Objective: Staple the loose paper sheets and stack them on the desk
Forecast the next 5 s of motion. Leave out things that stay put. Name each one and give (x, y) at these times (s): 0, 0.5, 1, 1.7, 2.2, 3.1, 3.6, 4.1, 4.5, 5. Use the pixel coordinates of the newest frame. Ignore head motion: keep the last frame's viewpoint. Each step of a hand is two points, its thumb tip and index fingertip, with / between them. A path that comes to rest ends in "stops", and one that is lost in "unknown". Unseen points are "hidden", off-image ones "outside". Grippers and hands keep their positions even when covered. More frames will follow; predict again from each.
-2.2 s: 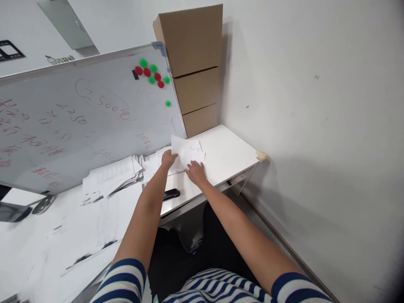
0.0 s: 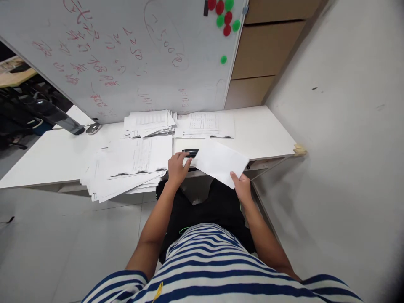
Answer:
small plain white paper sheets: (220, 162) (225, 170) (215, 169) (215, 170) (214, 169) (223, 163) (181, 142) (143, 123) (147, 122) (147, 122)
left hand: (190, 159)/(189, 154) (193, 156)/(193, 152) (190, 159)/(192, 152) (206, 144)/(206, 141) (204, 143)/(205, 140) (198, 154)/(195, 149) unknown
right hand: (230, 171)/(229, 173) (237, 178)/(236, 176) (228, 173)/(226, 172) (229, 175)/(226, 176) (229, 180)/(230, 188) (240, 166)/(237, 168) unknown

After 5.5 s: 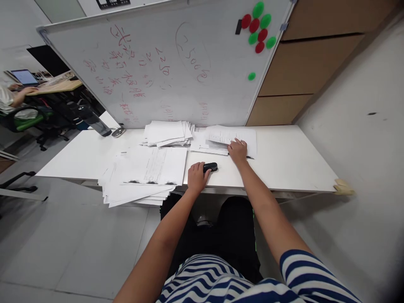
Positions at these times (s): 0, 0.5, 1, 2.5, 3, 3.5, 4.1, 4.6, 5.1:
black stapler: (208, 167) (208, 167) (199, 166) (198, 169) (205, 168) (206, 171) (205, 172) (198, 170) (207, 175)
small printed form sheets: (227, 136) (227, 138) (232, 149) (240, 179) (236, 191) (233, 193) (228, 191) stops
left hand: (209, 170)/(205, 163) (210, 170)/(205, 163) (198, 165)/(196, 158) (230, 183)/(223, 174) (206, 173)/(203, 166) (206, 176)/(205, 169) (203, 182)/(206, 169) (224, 159)/(218, 149) (209, 159)/(208, 153)
right hand: (230, 145)/(227, 147) (228, 143)/(229, 148) (246, 166)/(254, 176) (249, 196)/(251, 189) (252, 205)/(252, 197) (250, 201)/(249, 194) (245, 196)/(245, 191) (246, 199)/(245, 198) (248, 201)/(246, 200)

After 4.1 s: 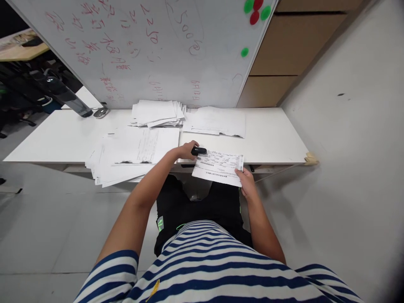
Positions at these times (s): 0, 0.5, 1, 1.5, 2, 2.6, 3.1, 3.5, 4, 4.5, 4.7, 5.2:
small printed form sheets: (218, 167) (217, 166) (219, 168) (233, 151) (176, 126) (151, 111) stops
printed sheets with black-streaked edges: (220, 120) (220, 120) (220, 120) (220, 120) (220, 120) (212, 120) (217, 121) (214, 117) (213, 118) (208, 111) (237, 113) (224, 157)
left hand: (195, 160)/(198, 149) (215, 139)/(209, 130) (201, 137)/(200, 132) (198, 147)/(195, 151) (198, 148)/(197, 149) (198, 148)/(196, 151) (198, 147)/(196, 151) (198, 146)/(196, 151) (198, 147)/(195, 151) (198, 146)/(195, 151) (195, 145)/(194, 148) (222, 151)/(215, 139)
right hand: (234, 169)/(233, 166) (234, 172)/(233, 173) (236, 174)/(234, 174) (254, 156)/(257, 157) (197, 123)/(198, 129) (201, 125)/(206, 114) (217, 127)/(216, 123) (209, 128)/(214, 123) (208, 128)/(213, 123) (216, 122)/(214, 123) (236, 127)/(229, 126) (239, 160)/(232, 158)

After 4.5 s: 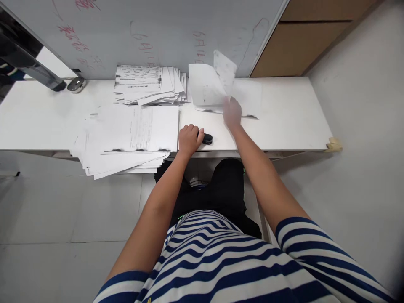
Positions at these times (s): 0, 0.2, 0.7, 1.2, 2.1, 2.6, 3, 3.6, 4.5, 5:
black stapler: (203, 138) (202, 137) (193, 135) (193, 135) (193, 135) (193, 135) (193, 135) (193, 135) (198, 132) (199, 135)
printed sheets with black-streaked edges: (215, 82) (256, 85) (235, 144) (252, 140) (249, 130) (238, 127) (238, 126) (234, 144) (245, 159) (234, 157)
left hand: (202, 130)/(199, 136) (200, 129)/(197, 132) (234, 139)/(224, 122) (233, 146)/(218, 123) (234, 131)/(229, 110) (218, 139)/(218, 134) (221, 138)/(217, 130) (227, 147)/(221, 145) (200, 138)/(198, 128) (201, 141)/(198, 134)
right hand: (227, 98)/(223, 99) (253, 105)/(243, 104) (254, 149)/(244, 146) unknown

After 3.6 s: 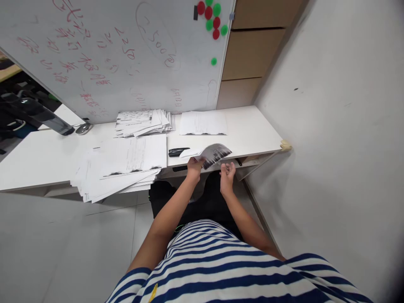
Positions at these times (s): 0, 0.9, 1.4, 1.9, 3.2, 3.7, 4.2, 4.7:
black stapler: (179, 152) (183, 151) (184, 153) (184, 154) (182, 155) (187, 158) stops
printed sheets with black-streaked edges: (211, 155) (223, 165) (214, 165) (212, 164) (209, 164) (229, 155) (167, 134) (138, 121)
left hand: (205, 157)/(202, 157) (185, 154)/(182, 148) (186, 157)/(183, 152) (187, 157)/(184, 153) (194, 138)/(193, 136) (182, 147)/(185, 153) stops
right hand: (222, 165)/(230, 161) (238, 175)/(237, 172) (231, 169)/(229, 167) (230, 168)/(228, 166) (224, 171)/(222, 171) (246, 158)/(245, 158) (185, 133)/(190, 138) (174, 117)/(174, 115)

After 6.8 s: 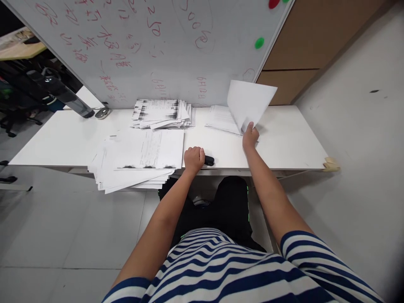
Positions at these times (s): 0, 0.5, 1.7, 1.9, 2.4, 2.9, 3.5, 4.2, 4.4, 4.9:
black stapler: (205, 160) (205, 159) (197, 154) (197, 154) (197, 154) (202, 151) stops
large blank white paper sheets: (249, 104) (261, 102) (279, 124) (265, 133) (259, 145) (261, 178) (253, 169) (242, 165) (240, 161) (251, 178)
right hand: (254, 122)/(244, 129) (264, 123)/(254, 123) (281, 149)/(274, 144) (267, 152)/(262, 146) (268, 155)/(263, 152) (277, 174)/(273, 173) (253, 147)/(256, 152) (275, 175)/(275, 171) (265, 180)/(264, 182) (281, 203)/(278, 202)

